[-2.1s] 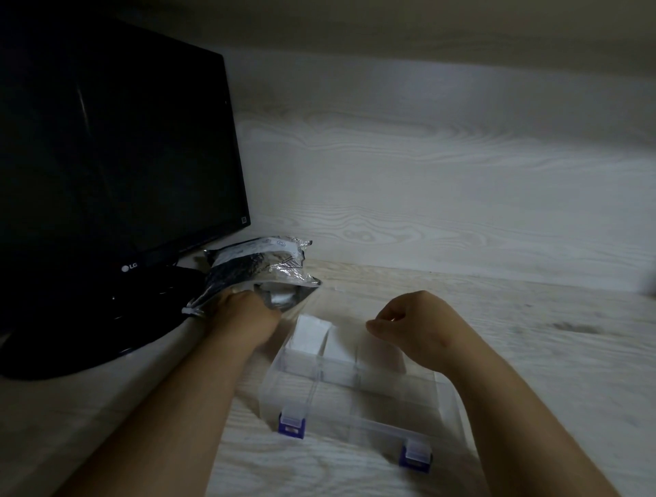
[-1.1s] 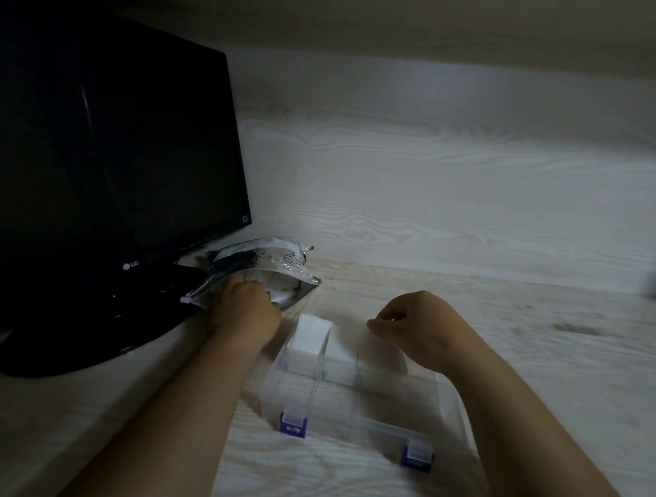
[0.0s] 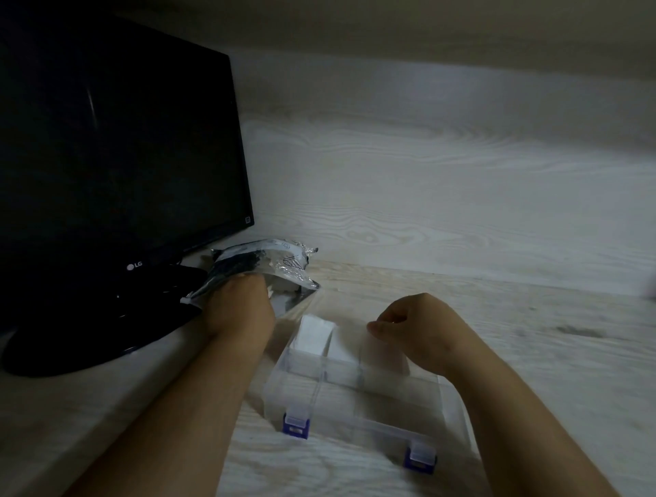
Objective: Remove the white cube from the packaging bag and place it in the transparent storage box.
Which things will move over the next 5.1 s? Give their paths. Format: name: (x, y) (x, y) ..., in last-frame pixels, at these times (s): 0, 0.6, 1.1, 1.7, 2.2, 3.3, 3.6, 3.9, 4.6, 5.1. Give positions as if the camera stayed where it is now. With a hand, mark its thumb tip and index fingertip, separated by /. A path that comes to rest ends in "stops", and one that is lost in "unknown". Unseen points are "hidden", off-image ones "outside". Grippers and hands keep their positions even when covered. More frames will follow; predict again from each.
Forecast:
stack of white square pads: hidden hidden (316, 278) (356, 293) (360, 314) (361, 298) (369, 307) (375, 311) (424, 345) (426, 370)
left hand: (256, 295)/(257, 284) (270, 290)/(277, 274) (297, 276)/(304, 255) (341, 296)/(338, 276) (345, 284)/(351, 272) (348, 297)/(346, 273) (352, 303)/(346, 284) (360, 305)/(354, 296) (401, 333)/(410, 324) (415, 354)/(413, 339)
right hand: (370, 319)/(376, 329) (372, 317)/(376, 327) (373, 305)/(372, 311) (363, 295)/(369, 290) (377, 299)/(360, 294) (381, 301)/(382, 292) (378, 305)/(392, 291) (386, 311)/(396, 304) (433, 331)/(430, 328) (425, 354)/(429, 341)

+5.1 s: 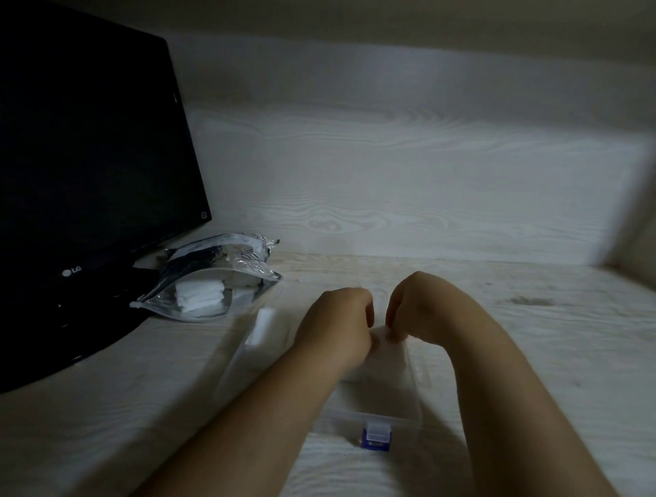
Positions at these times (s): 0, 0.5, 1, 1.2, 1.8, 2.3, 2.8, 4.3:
stack of white square pads: (383, 351) (382, 362) stops
left hand: (373, 337)/(370, 323) (374, 345)/(374, 326) (373, 345)/(367, 333) (375, 344)/(365, 332) (331, 304)/(351, 301) (225, 295)/(223, 294) (215, 312)/(215, 285) (231, 283)/(232, 283)
right hand: (384, 336)/(389, 323) (387, 352)/(399, 333) (382, 362)/(388, 338) (383, 364)/(385, 343) (381, 315)/(377, 318) (348, 296)/(348, 302) (345, 296)/(343, 301) (340, 296)/(340, 304)

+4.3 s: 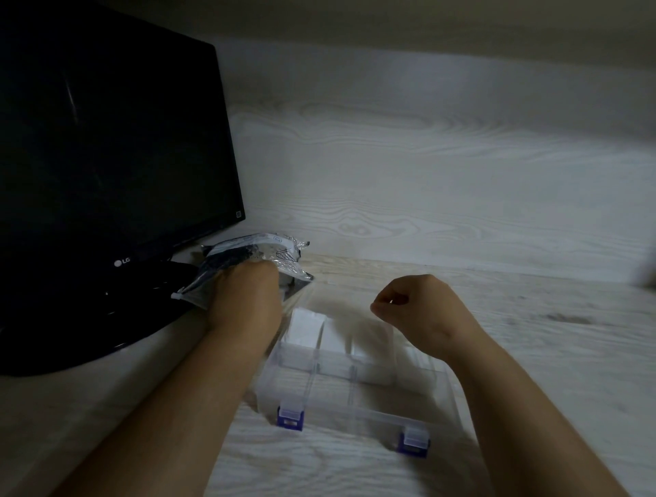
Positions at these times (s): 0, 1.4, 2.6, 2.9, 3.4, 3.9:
stack of white square pads: hidden (405, 304) (415, 366) stops
left hand: (267, 281)/(268, 281) (387, 296)/(397, 290) (408, 347)/(410, 335) (405, 340)/(411, 333) (325, 287)/(343, 287) (270, 296)/(277, 292)
right hand: (375, 300)/(374, 308) (409, 294)/(412, 292) (411, 370)/(419, 344) (412, 353)/(417, 341) (405, 325)/(396, 330) (381, 308)/(381, 314)

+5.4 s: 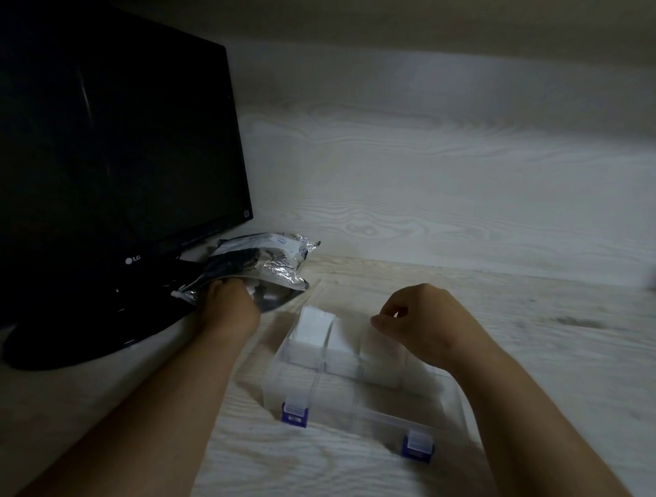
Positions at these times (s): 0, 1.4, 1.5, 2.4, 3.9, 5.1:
stack of white square pads: hidden hidden (281, 285) (360, 281) (363, 292) (371, 299)
left hand: (244, 304)/(236, 285) (250, 283)/(258, 276) (260, 283)/(259, 271) (353, 290)/(350, 298) (346, 282)/(352, 294) (356, 298)/(356, 290)
right hand: (373, 312)/(380, 321) (371, 310)/(378, 319) (371, 309)/(378, 319) (371, 290)/(381, 288) (367, 285)/(379, 288) (381, 300)/(387, 296)

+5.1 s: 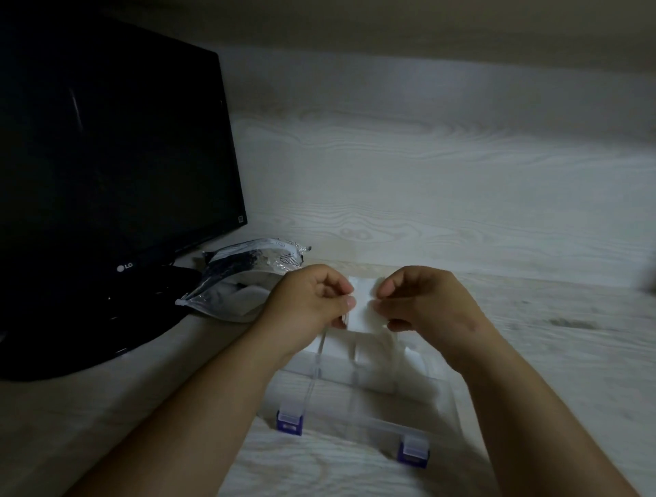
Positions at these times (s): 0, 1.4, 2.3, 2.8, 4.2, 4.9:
stack of white square pads: (365, 304) (435, 365) (429, 364) (417, 345) stops
left hand: (350, 303)/(349, 295) (401, 348)/(419, 338) (415, 352)/(414, 332) (380, 301)/(388, 304) (238, 290)/(250, 282) (316, 328)/(317, 319)
right hand: (374, 305)/(381, 300) (418, 352)/(426, 342) (422, 371)/(423, 350) (435, 342)/(427, 336) (369, 315)/(365, 310) (341, 314)/(352, 312)

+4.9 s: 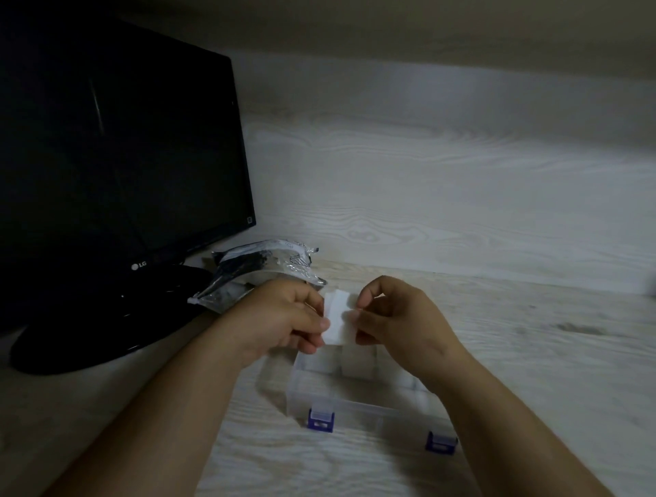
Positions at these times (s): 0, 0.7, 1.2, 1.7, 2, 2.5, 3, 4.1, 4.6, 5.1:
stack of white square pads: (339, 318) (315, 382) (318, 376) (327, 375) (328, 376) (327, 379) (327, 379) (327, 379) hidden hidden
stack of white square pads: hidden hidden hidden hidden hidden hidden (269, 301) (341, 318) (330, 376) (327, 375)
left hand: (326, 328)/(327, 319) (314, 370)/(320, 363) (300, 375)/(302, 373) (303, 376)/(302, 373) (316, 369)/(305, 371) (268, 293)/(276, 287) (255, 296)/(259, 288) (332, 322)/(331, 315) (323, 362)/(335, 360) (319, 363)/(326, 361)
right hand: (351, 315)/(362, 313) (336, 373)/(325, 372) (336, 370)/(317, 371) (343, 372)/(318, 369) (349, 370)/(323, 370) (347, 348)/(332, 345) (357, 346)/(341, 343) (353, 324)/(358, 321) (349, 374)/(341, 368) (342, 376)/(330, 375)

